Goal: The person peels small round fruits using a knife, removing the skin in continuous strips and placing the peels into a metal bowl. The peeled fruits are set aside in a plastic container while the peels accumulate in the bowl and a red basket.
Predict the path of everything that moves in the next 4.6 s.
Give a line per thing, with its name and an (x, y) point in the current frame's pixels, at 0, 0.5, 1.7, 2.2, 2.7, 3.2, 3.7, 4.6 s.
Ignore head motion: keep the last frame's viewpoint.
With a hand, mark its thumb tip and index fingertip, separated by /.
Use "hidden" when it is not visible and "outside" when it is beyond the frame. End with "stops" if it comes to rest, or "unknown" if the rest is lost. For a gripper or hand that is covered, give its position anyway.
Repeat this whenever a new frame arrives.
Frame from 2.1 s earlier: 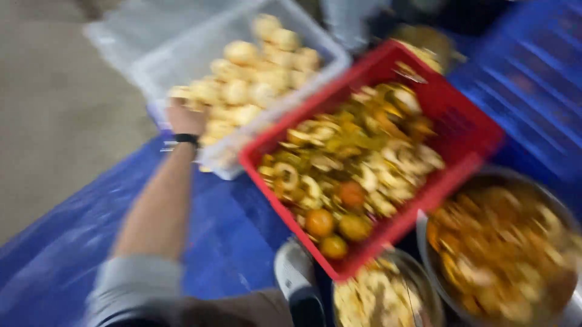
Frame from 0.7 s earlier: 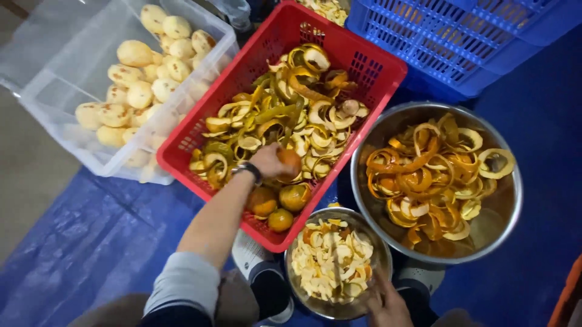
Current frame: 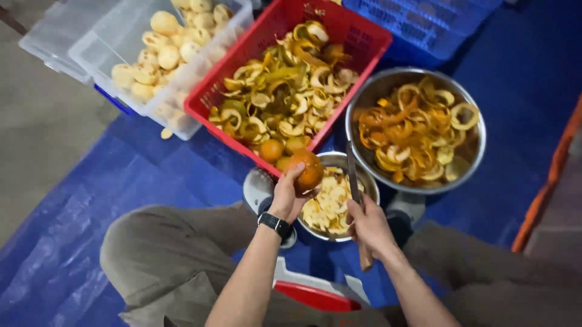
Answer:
knife with wooden handle: (356, 195) (325, 208) (325, 203) (347, 206) (316, 202) (323, 201) stops
round orange citrus fruit: (306, 170) (297, 179) (312, 203) (298, 181) (291, 176) (297, 178) (301, 180) (309, 187)
left hand: (305, 162)/(302, 159) (304, 171)/(294, 164) (318, 193)/(312, 194) (286, 174)/(288, 174) (290, 173)/(289, 171) (293, 175)/(292, 174) (296, 181)/(301, 174) (300, 193)/(312, 186)
right hand: (350, 201)/(348, 207) (330, 222)/(331, 210) (330, 215)/(331, 224) (344, 209)/(354, 202) (326, 219)/(335, 195) (332, 219)/(344, 193) (336, 217)/(349, 187) (333, 220)/(345, 185)

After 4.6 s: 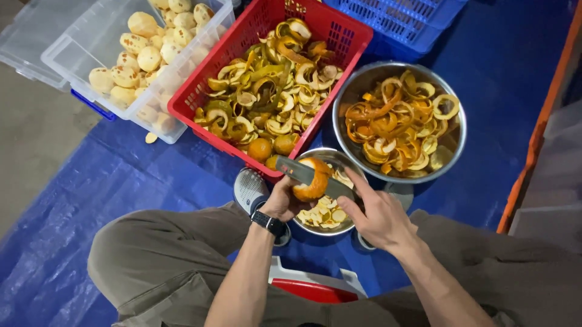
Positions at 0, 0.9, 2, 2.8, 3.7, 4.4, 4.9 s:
knife with wooden handle: (326, 184) (330, 187) (334, 185) (333, 186) (364, 195) (322, 182) (328, 186)
left hand: (301, 182)/(312, 176) (297, 178)/(306, 173) (297, 179)/(299, 177) (317, 190)/(321, 187) (310, 168)/(312, 170) (298, 166)/(305, 170) (294, 168)/(302, 168)
right hand: (336, 200)/(345, 169) (344, 201)/(354, 172) (348, 201)/(359, 170) (350, 203)/(342, 173) (360, 175)/(358, 170) (335, 197)/(346, 168) (342, 203)/(351, 171)

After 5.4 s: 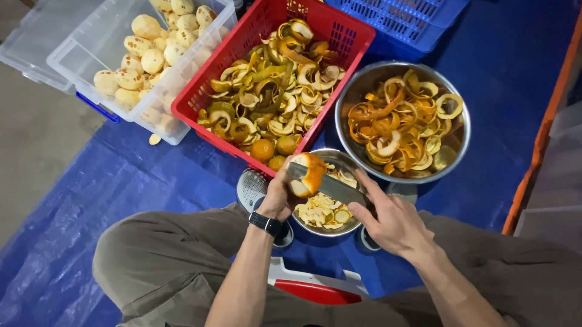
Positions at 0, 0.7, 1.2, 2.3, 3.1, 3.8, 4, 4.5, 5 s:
knife with wooden handle: (335, 188) (330, 184) (335, 183) (328, 177) (332, 178) (317, 186) (320, 189) (319, 189) (325, 186)
round orange citrus fruit: (305, 174) (308, 176) (306, 172) (316, 192) (303, 177) (300, 172) (301, 175) (307, 181) (310, 176)
left hand: (299, 171)/(306, 164) (302, 174)/(311, 169) (300, 171)/(310, 167) (324, 187)/(330, 187) (299, 162)/(305, 166) (282, 162)/(306, 169) (286, 161)/(309, 171) (297, 167)/(320, 158) (326, 203)/(316, 158)
right hand: (349, 205)/(357, 171) (344, 198)/(355, 165) (352, 201)/(361, 167) (352, 198)/(340, 174) (347, 198)/(353, 169) (336, 207)/(343, 170) (339, 209)/(344, 171) (338, 207)/(332, 171) (345, 207)/(341, 169)

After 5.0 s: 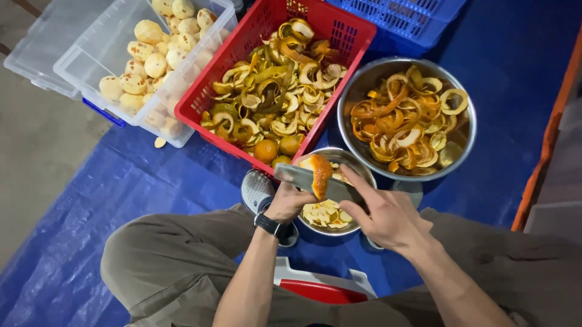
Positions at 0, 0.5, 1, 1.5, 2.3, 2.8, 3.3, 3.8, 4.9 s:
knife with wooden handle: (326, 185) (333, 189) (334, 188) (335, 187) (334, 184) (343, 184) (332, 173) (389, 181) (322, 185)
round orange citrus fruit: (312, 176) (314, 177) (312, 177) (313, 178) (312, 178) (319, 180) (328, 192) (331, 189) (321, 178)
left hand: (328, 203)/(317, 158) (326, 205)/(320, 155) (328, 198)/(319, 154) (326, 200)/(321, 150) (333, 199)/(322, 148) (338, 206)/(330, 156) (335, 215)/(339, 175) (346, 217)/(338, 167) (336, 203)/(325, 160)
right hand: (346, 206)/(341, 168) (350, 206)/(347, 169) (352, 207)/(347, 173) (351, 204)/(348, 169) (351, 199)/(347, 165) (359, 201)/(353, 171) (354, 190)/(346, 171) (386, 161)/(375, 176) (341, 205)/(344, 172)

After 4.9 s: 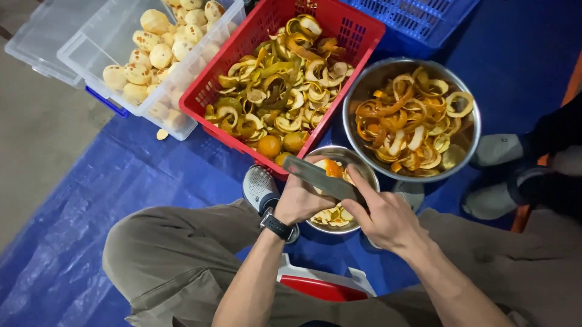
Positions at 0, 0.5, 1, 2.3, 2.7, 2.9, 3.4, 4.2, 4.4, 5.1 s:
knife with wooden handle: (327, 183) (328, 181) (337, 186) (320, 176) (321, 175) (322, 177) (335, 181) (386, 201) (400, 165) (349, 144)
round orange citrus fruit: (326, 176) (323, 179) (318, 174) (316, 177) (321, 182) (319, 177) (319, 178) (336, 194) (332, 188) (325, 173)
left hand: (341, 201)/(331, 157) (347, 206)/(339, 156) (337, 199)/(324, 155) (336, 203)/(323, 150) (339, 212)/(328, 154) (339, 201)/(327, 155) (337, 204)/(327, 155) (344, 225)/(338, 160) (348, 219)/(338, 162) (354, 213)/(328, 140)
right hand: (346, 204)/(350, 171) (348, 203)/(340, 168) (355, 207)/(349, 175) (345, 199)/(337, 168) (347, 196)/(335, 168) (347, 198)/(337, 167) (357, 201)/(344, 169) (360, 174)/(352, 164) (404, 149)/(391, 161) (337, 184)/(336, 158)

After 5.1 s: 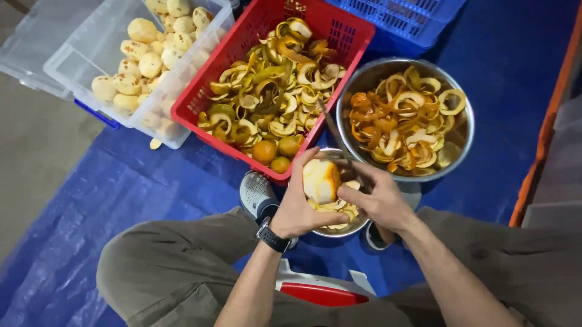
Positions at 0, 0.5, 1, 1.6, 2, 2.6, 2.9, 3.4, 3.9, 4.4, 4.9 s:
knife with wooden handle: (344, 151) (314, 189) (309, 187) (306, 175) (312, 172) (320, 181) (325, 180) (327, 176) (397, 160) (339, 162) (315, 191)
round orange citrus fruit: (321, 181) (306, 177) (304, 177) (311, 180) (307, 182) (308, 181) (309, 182) (309, 188) (323, 185) (323, 180) (309, 176)
left hand: (352, 221)/(322, 147) (290, 163)/(301, 162) (291, 167)/(300, 160) (291, 175)/(297, 156) (291, 174)/(295, 153) (286, 172)/(299, 163) (287, 178)/(292, 158) (297, 178)/(311, 168) (303, 175)/(316, 163) (302, 171)/(316, 151) (295, 162)/(307, 155)
right hand: (333, 192)/(331, 165) (329, 206)/(334, 176) (325, 205)/(328, 176) (326, 198)/(323, 166) (337, 198)/(330, 169) (342, 207)/(336, 178) (344, 204)/(337, 175) (347, 193)/(339, 168) (405, 142)/(385, 160) (330, 196)/(336, 157) (329, 209)/(332, 173)

